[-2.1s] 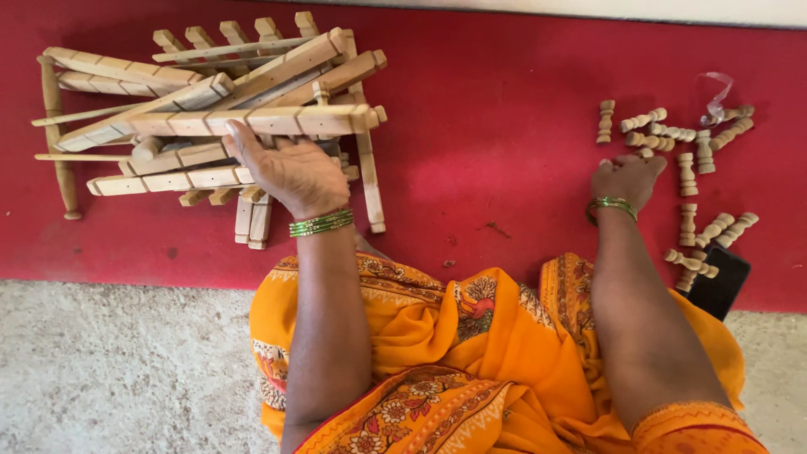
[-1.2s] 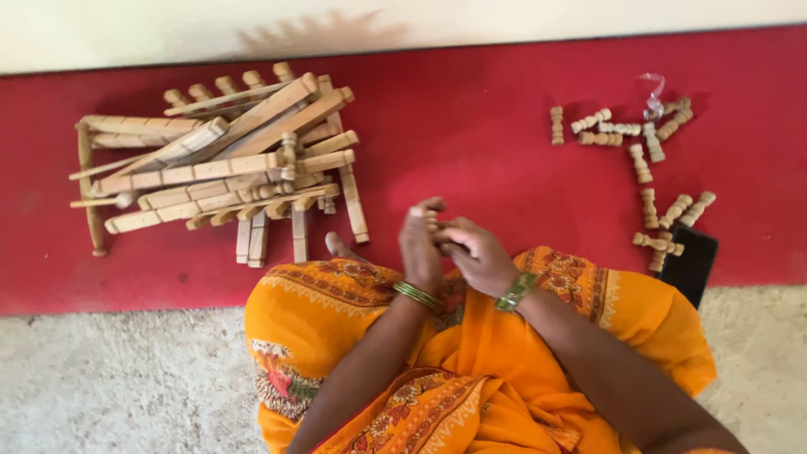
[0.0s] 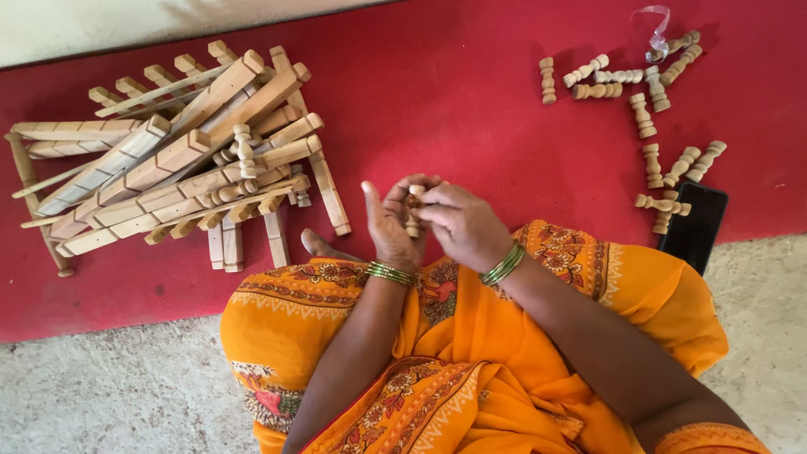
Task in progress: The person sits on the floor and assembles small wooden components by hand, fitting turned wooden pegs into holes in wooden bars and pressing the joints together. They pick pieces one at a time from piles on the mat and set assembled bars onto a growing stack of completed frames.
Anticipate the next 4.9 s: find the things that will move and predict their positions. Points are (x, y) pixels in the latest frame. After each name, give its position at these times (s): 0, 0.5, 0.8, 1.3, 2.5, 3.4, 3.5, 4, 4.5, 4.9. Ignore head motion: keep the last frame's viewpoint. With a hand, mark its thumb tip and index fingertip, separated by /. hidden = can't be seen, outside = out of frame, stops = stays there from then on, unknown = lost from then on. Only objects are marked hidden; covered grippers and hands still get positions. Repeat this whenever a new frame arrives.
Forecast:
small turned wooden peg: (414, 212) (415, 205) (431, 220) (414, 204) (424, 212) (423, 205) (430, 214) (437, 226) (432, 229) (437, 236)
left hand: (360, 186)/(420, 182) (358, 187)/(418, 179) (380, 183)/(438, 183) (356, 183)/(419, 177) (375, 183)/(431, 180) (374, 179)/(430, 180) (383, 173)/(441, 179) (380, 191)/(436, 185) (375, 209)/(433, 200) (389, 206)/(446, 204)
right hand: (424, 216)/(416, 211) (422, 223)/(416, 224) (436, 189)/(435, 192) (430, 231)/(408, 221) (443, 207)/(433, 208) (434, 210)/(427, 208) (446, 194)/(440, 187) (449, 201)/(441, 198) (446, 234)/(438, 226) (454, 220)/(449, 214)

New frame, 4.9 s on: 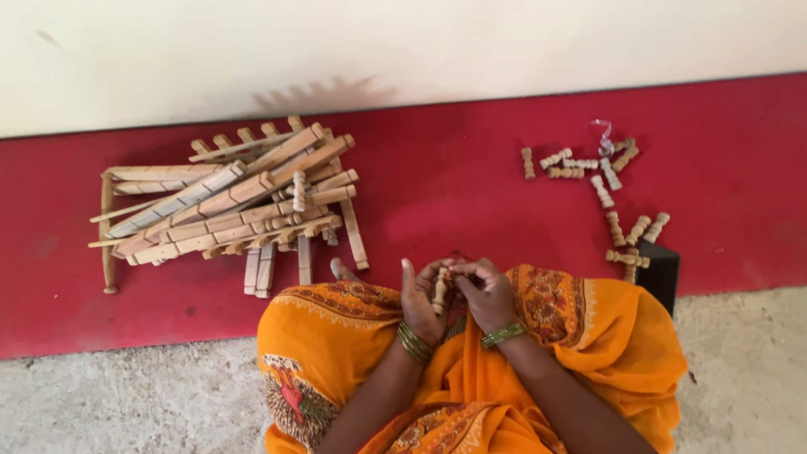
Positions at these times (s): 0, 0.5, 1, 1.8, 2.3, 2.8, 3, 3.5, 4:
small turned wooden peg: (440, 290) (438, 290) (436, 290) (415, 276) (405, 229) (425, 246) (427, 252) (423, 247) (420, 243)
small orange-brown rubbing scrap: hidden (446, 270) (443, 271) (421, 295) (475, 187) (460, 216) (434, 239) (428, 242) (418, 252)
left hand: (399, 261)/(448, 262) (396, 254)/(448, 258) (394, 256)/(446, 258) (385, 253)/(413, 248) (401, 203)/(416, 209) (423, 219)/(438, 224) (420, 221)/(435, 224) (386, 216)/(434, 225) (382, 217)/(429, 223)
right hand: (455, 278)/(451, 273) (450, 276)/(447, 272) (449, 274)/(445, 269) (432, 305)/(428, 303) (476, 193)/(480, 173) (461, 217)/(457, 208) (441, 245)/(436, 238) (436, 247)/(431, 242) (430, 257)/(425, 255)

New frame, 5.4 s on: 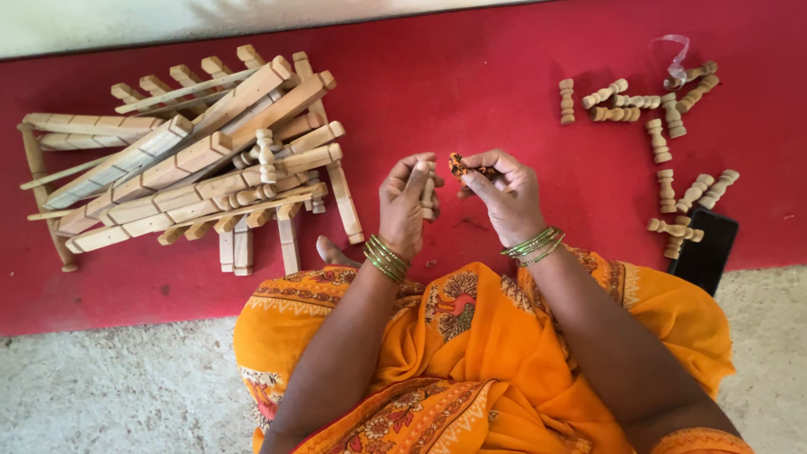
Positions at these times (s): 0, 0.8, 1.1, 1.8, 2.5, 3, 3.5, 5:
small orange-brown rubbing scrap: (468, 168) (420, 207) (441, 182) (422, 202) (427, 200) (419, 209) (427, 199) hidden
left hand: (424, 164)/(434, 158) (377, 164)/(428, 172) (387, 160)/(438, 174) (378, 162)/(431, 172) (380, 166)/(435, 175) (376, 162)/(432, 171) (378, 162)/(433, 171) (393, 163)/(443, 174)
right hand: (467, 173)/(466, 166) (434, 215)/(432, 213) (453, 188)/(450, 185) (438, 206)/(434, 206) (441, 202)/(436, 207) (437, 216)/(431, 213) (442, 197)/(436, 200) (444, 227)/(439, 221)

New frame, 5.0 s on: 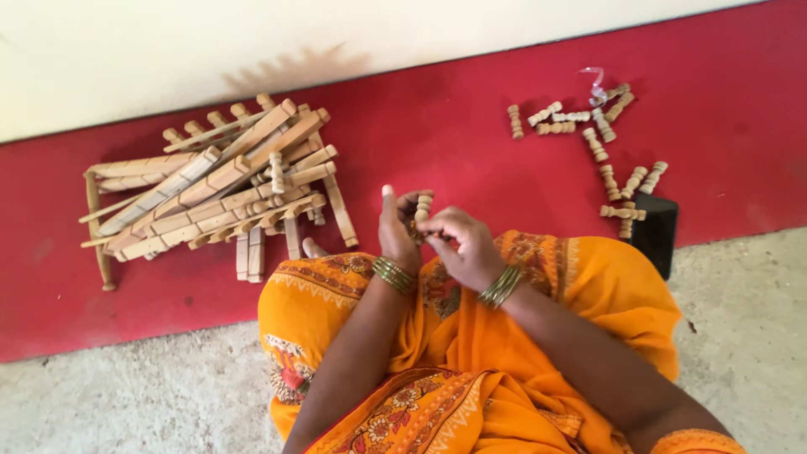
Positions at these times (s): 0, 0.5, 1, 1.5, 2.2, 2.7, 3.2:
small orange-brown rubbing scrap: hidden hidden (425, 227) (447, 204) (415, 236) (422, 227) (437, 217)
left hand: (382, 186)/(426, 194) (369, 199)/(420, 203) (375, 198)/(427, 204) (421, 202)/(425, 192) (377, 201)/(421, 205) (380, 197)/(425, 205) (388, 195)/(433, 206)
right hand: (429, 236)/(424, 230) (427, 231)/(421, 232) (438, 221)/(429, 220) (448, 205)/(445, 198) (428, 234)/(423, 237) (433, 225)/(427, 226) (446, 216)/(441, 213)

